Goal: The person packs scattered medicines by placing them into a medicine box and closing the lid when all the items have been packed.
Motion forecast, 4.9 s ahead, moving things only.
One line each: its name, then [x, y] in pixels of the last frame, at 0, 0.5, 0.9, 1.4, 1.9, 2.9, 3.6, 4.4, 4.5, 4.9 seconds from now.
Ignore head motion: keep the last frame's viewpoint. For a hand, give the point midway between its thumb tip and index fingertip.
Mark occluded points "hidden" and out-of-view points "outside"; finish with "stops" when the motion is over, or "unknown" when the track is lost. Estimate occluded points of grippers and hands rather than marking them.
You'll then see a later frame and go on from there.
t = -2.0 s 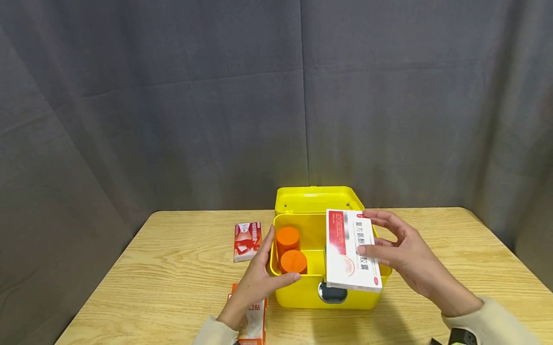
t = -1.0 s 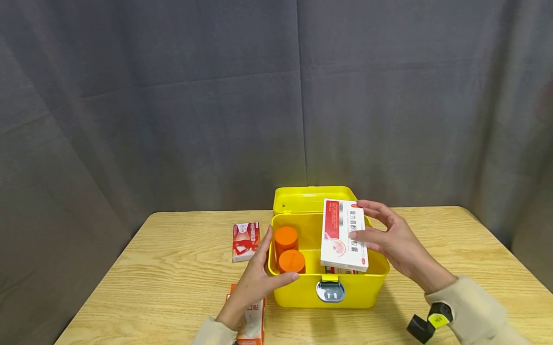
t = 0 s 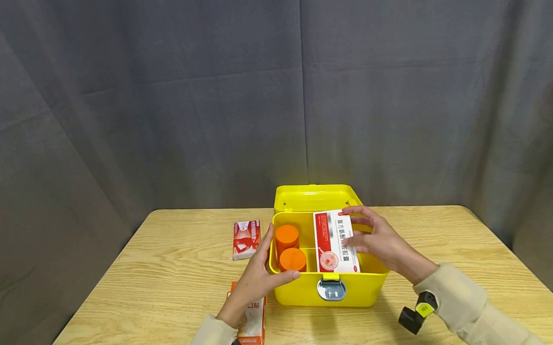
white and red ointment box: [336, 242] [333, 248] [335, 251] [336, 254] stops
right hand: [340, 222] [335, 233] [336, 238] [337, 243] [336, 246] [334, 244] [334, 227] [362, 221] [365, 222] [369, 229]

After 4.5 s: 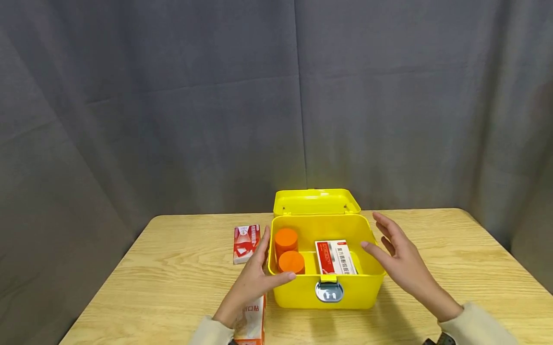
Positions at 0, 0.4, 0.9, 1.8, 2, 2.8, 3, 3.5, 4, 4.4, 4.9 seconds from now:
orange and white bandage box: [251, 320] [251, 320] [251, 320] [251, 320] [248, 317] [248, 320] [247, 317] [248, 306] [241, 297] [239, 287] [240, 272]
left hand: [281, 242] [262, 242] [247, 260] [243, 303] [243, 308] [241, 312] [239, 312] [237, 301] [230, 294] [224, 286] [221, 273]
right hand: [362, 225] [366, 231] [362, 240] [358, 248] stops

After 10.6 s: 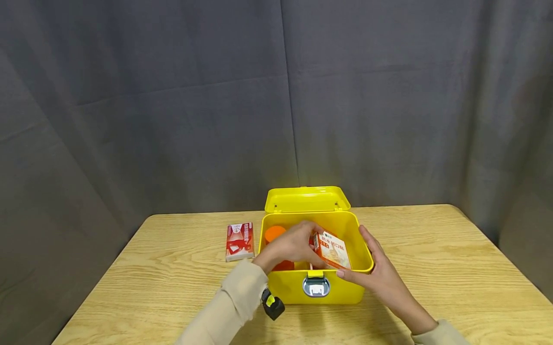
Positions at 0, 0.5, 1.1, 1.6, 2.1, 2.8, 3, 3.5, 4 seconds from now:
left hand: [324, 245] [324, 251] [324, 252] [323, 251] [324, 253] [323, 246] [321, 243] [320, 240] [310, 235]

